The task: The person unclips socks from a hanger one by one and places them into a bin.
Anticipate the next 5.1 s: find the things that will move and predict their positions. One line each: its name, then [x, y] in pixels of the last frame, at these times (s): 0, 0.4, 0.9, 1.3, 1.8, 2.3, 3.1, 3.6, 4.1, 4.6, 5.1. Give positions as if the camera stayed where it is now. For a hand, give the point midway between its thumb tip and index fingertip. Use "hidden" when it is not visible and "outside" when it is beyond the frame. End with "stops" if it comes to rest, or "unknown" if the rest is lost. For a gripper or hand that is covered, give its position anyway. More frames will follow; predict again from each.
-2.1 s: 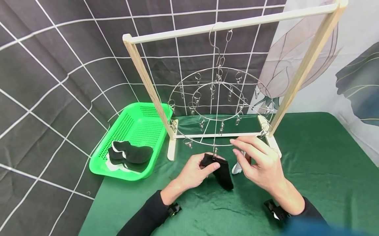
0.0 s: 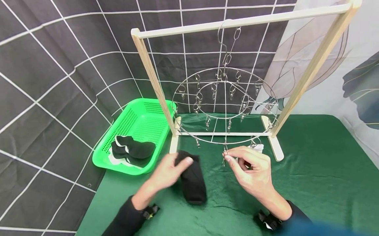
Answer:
black sock: [192, 179] [142, 148] [134, 146] [136, 150] stops
white sock: [256, 149] [256, 149] [256, 149] [256, 149] [256, 149] [256, 149] [256, 149] [256, 149] [256, 149] [223, 173] [223, 173]
left hand: [195, 161] [134, 138] [117, 136] [128, 127] [209, 145] [211, 143] [193, 136] [204, 168] [216, 159] [222, 160] [222, 163]
right hand: [228, 157] [227, 157] [225, 158] [224, 159] [220, 160] [219, 160] [247, 141] [241, 144] [237, 147] [235, 147] [238, 152]

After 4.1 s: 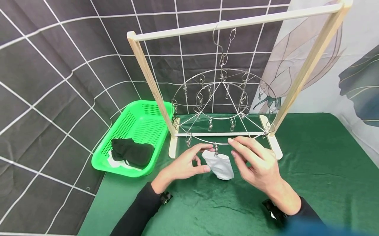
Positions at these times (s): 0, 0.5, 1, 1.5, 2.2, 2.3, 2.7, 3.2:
white sock: [219, 165] [220, 173] [218, 172] [218, 177] [213, 181] [205, 174] [156, 143] [133, 145]
left hand: [214, 159] [220, 160] [220, 163] [222, 168] [216, 166] [205, 161] [149, 138] [120, 136]
right hand: [233, 147] [232, 147] [235, 152] [217, 155] [223, 156] stops

